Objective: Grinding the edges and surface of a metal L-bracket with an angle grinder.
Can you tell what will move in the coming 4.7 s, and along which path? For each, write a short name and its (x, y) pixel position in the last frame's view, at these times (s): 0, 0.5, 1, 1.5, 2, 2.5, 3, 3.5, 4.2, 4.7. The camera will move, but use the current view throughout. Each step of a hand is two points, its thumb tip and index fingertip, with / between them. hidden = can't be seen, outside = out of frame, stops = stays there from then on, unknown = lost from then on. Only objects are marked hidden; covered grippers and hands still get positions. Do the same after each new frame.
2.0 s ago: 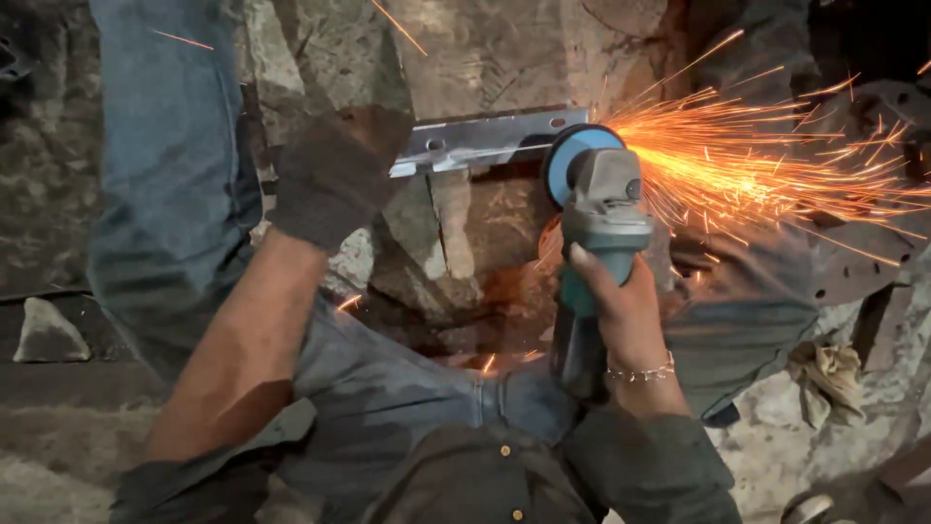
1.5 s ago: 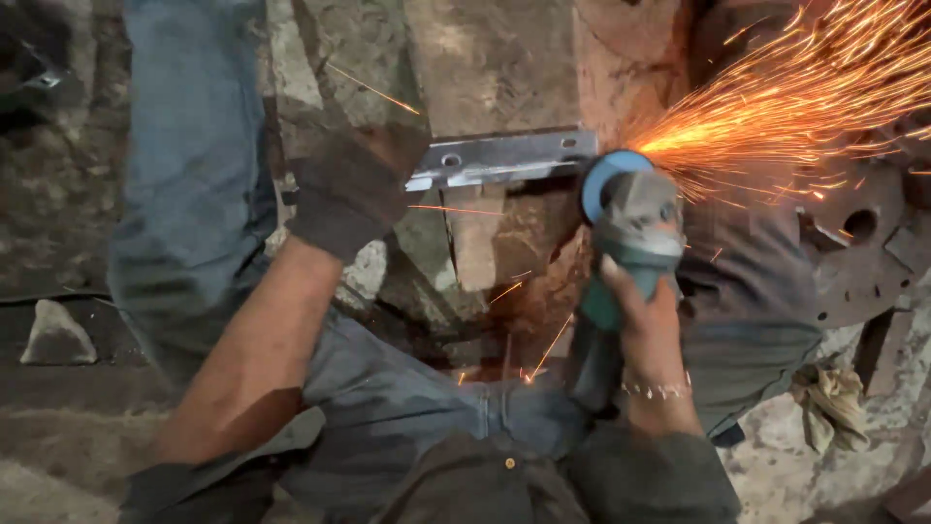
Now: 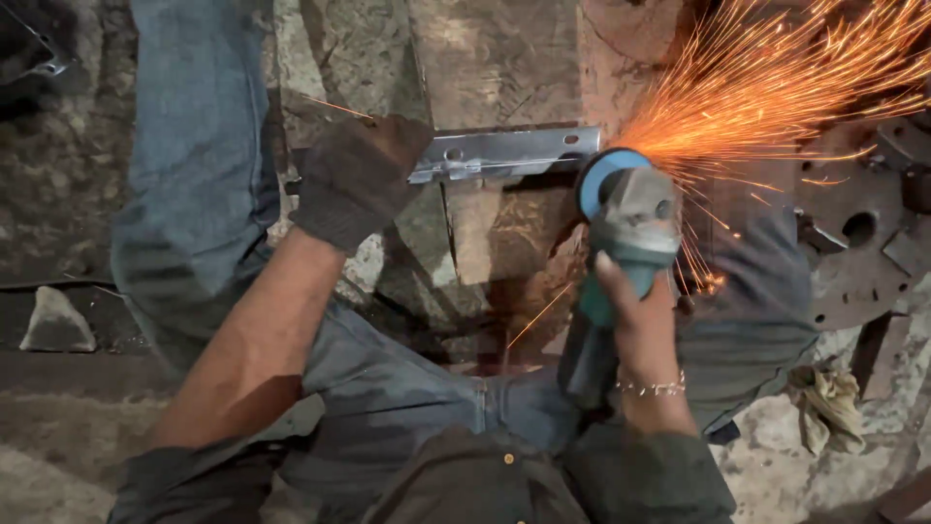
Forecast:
green angle grinder with blue disc: (626, 262) (608, 257) (615, 262) (618, 243) (619, 253) (616, 245) (656, 271) (636, 262) (638, 261) (617, 260)
right hand: (601, 255)/(614, 234) (589, 258)/(600, 240) (595, 254)/(602, 239) (594, 244)/(610, 226) (596, 244)/(607, 228) (592, 245)/(608, 228) (639, 265)/(639, 258) (618, 258)/(622, 251) (614, 254)/(616, 244) (601, 253)/(613, 236)

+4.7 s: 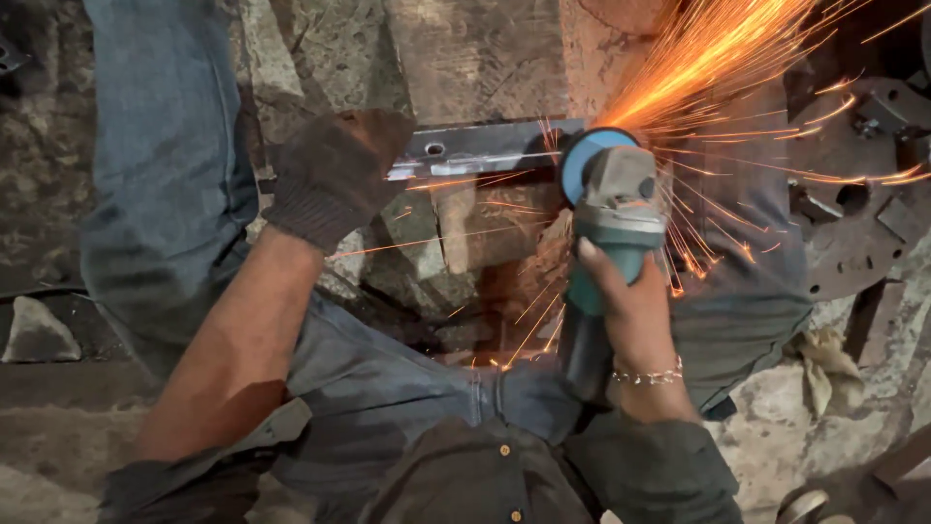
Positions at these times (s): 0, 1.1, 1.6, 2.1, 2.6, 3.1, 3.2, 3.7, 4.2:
green angle grinder with blue disc: (610, 252) (646, 253) (640, 259) (631, 248) (636, 246) (616, 244) (613, 240) (620, 245) (624, 237)
right hand: (594, 246)/(606, 228) (624, 242)/(628, 234) (617, 256)/(624, 246) (603, 246)/(614, 236) (610, 242)/(620, 227) (598, 238)/(614, 215) (594, 238)/(610, 218) stops

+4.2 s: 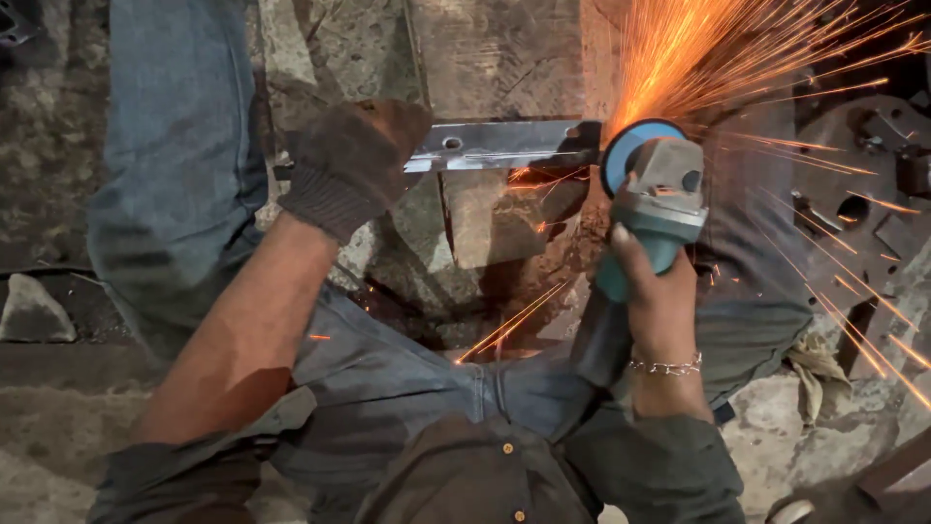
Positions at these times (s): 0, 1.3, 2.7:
green angle grinder with blue disc: (646, 240) (646, 236) (671, 239)
right hand: (620, 236)/(626, 225) (626, 233)/(634, 221) (656, 232)/(647, 226)

